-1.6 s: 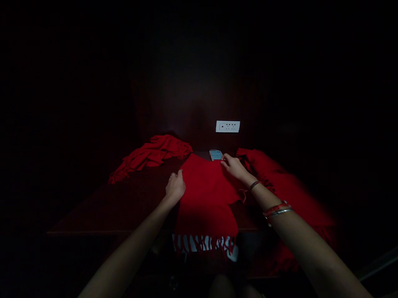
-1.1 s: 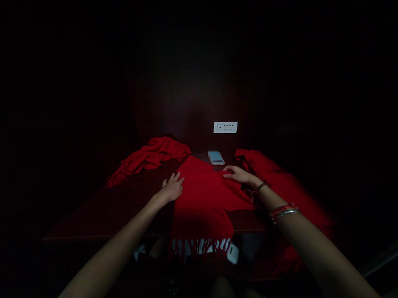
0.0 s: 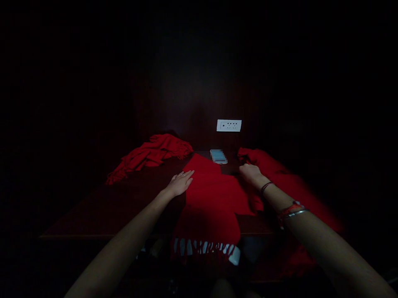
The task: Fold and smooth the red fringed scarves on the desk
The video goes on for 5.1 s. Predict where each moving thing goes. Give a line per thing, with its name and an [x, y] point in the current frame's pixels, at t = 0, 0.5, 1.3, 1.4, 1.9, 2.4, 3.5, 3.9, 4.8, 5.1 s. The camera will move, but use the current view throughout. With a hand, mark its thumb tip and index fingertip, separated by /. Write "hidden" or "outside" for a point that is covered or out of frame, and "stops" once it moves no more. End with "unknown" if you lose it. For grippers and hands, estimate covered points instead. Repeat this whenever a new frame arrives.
red fringed scarf: [208, 203] [215, 202] [216, 200] [217, 202] [220, 201] [217, 204] [215, 199] stops
right hand: [242, 174]/[243, 173] [242, 157]/[241, 157] [229, 203]/[234, 204] [230, 203]/[233, 205] [240, 198]/[241, 196] [220, 195]/[223, 185] [224, 166]/[224, 165] [226, 167]/[224, 162] [225, 204]/[220, 196] [225, 201]/[220, 194]

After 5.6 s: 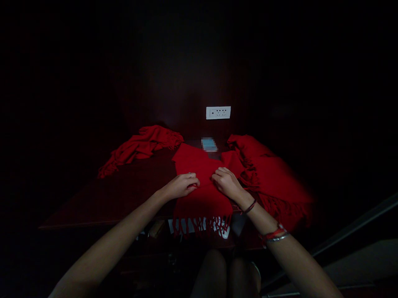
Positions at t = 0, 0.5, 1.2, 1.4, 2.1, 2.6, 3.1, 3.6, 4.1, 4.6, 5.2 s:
left hand: [197, 186]/[198, 188] [183, 190]/[189, 191] [184, 186]/[186, 182] [181, 187]/[180, 183] [177, 191]/[181, 189] [177, 195]/[181, 193] [185, 194]/[190, 192] [186, 192]/[193, 192] [195, 182]/[187, 167] [196, 182]/[185, 167] [193, 174]/[187, 167]
right hand: [214, 179]/[212, 181] [224, 179]/[220, 183] [222, 179]/[218, 182] [220, 181]/[217, 183] [219, 182]/[216, 184] [217, 184]/[215, 186] [214, 186]/[210, 186] [217, 188]/[213, 190] [191, 172]/[191, 162] [211, 171]/[215, 165] [205, 165]/[207, 164]

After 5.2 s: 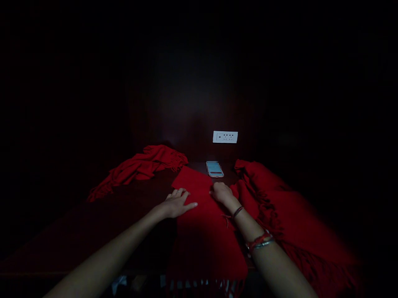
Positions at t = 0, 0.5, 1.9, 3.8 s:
red fringed scarf: [205, 222] [204, 222] [203, 222] [202, 212]
left hand: [198, 205]/[191, 194] [192, 195]/[189, 186] [189, 196]/[185, 185] [192, 193]/[187, 183]
right hand: [211, 193]/[213, 191] [217, 185]/[217, 182] [193, 201]/[194, 188] [199, 180]/[203, 179]

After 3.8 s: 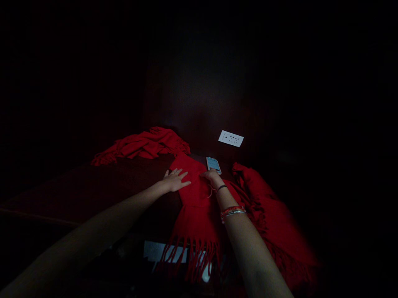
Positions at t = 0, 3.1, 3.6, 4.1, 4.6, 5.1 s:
red fringed scarf: [197, 201] [200, 198] [208, 200] [217, 210] [213, 210] [212, 210]
left hand: [192, 182]/[187, 172] [130, 183]/[141, 175] [208, 212]/[203, 203] [206, 218]/[213, 205] [210, 224]/[207, 200] [202, 219]/[203, 210]
right hand: [200, 173]/[203, 172] [225, 191]/[229, 190] [233, 212]/[236, 199] [245, 221]/[249, 205] [235, 232]/[239, 208] [234, 230]/[231, 210]

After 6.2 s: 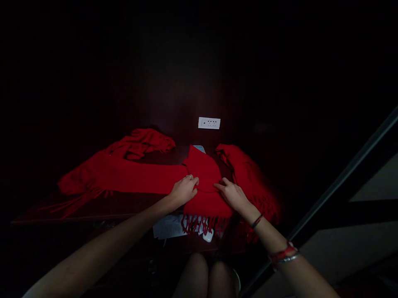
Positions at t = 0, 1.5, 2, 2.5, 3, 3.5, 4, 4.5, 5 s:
left hand: [196, 189]/[198, 185] [192, 183]/[187, 173] [196, 185]/[188, 170] [186, 173]/[191, 168] [186, 172]/[191, 167] [190, 172]/[193, 167] [183, 160]/[183, 160] [182, 163]/[184, 160] [184, 164]/[189, 161]
right hand: [221, 190]/[213, 185] [203, 183]/[209, 174] [199, 179]/[204, 171] [188, 192]/[187, 191] [197, 185]/[196, 174] [203, 168]/[203, 163] [195, 145]/[196, 145] [197, 146]/[195, 145] [189, 148]/[188, 146]

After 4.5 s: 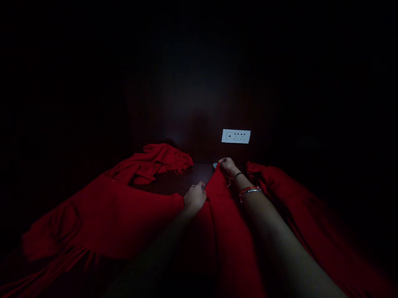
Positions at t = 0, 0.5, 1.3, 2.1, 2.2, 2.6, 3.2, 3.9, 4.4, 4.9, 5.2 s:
red fringed scarf: [223, 232] [226, 232] [227, 232] [227, 231] [229, 233] [233, 242] [229, 238] stops
left hand: [203, 192]/[205, 187] [207, 194]/[212, 188] [204, 194]/[205, 194] [203, 194]/[204, 195] [203, 194]/[204, 194] [207, 194]/[208, 188] [223, 213]/[222, 196] [221, 210]/[222, 194] [215, 204]/[214, 189] [213, 207]/[212, 194] [204, 204]/[204, 189]
right hand: [220, 165]/[218, 164] [211, 169]/[209, 166] [212, 187]/[204, 182] [217, 170]/[214, 165] [221, 170]/[217, 164] [237, 202]/[237, 185] [236, 196]/[241, 180] [241, 208]/[243, 189] [230, 208]/[230, 187] [226, 214]/[222, 198] [226, 215]/[222, 199]

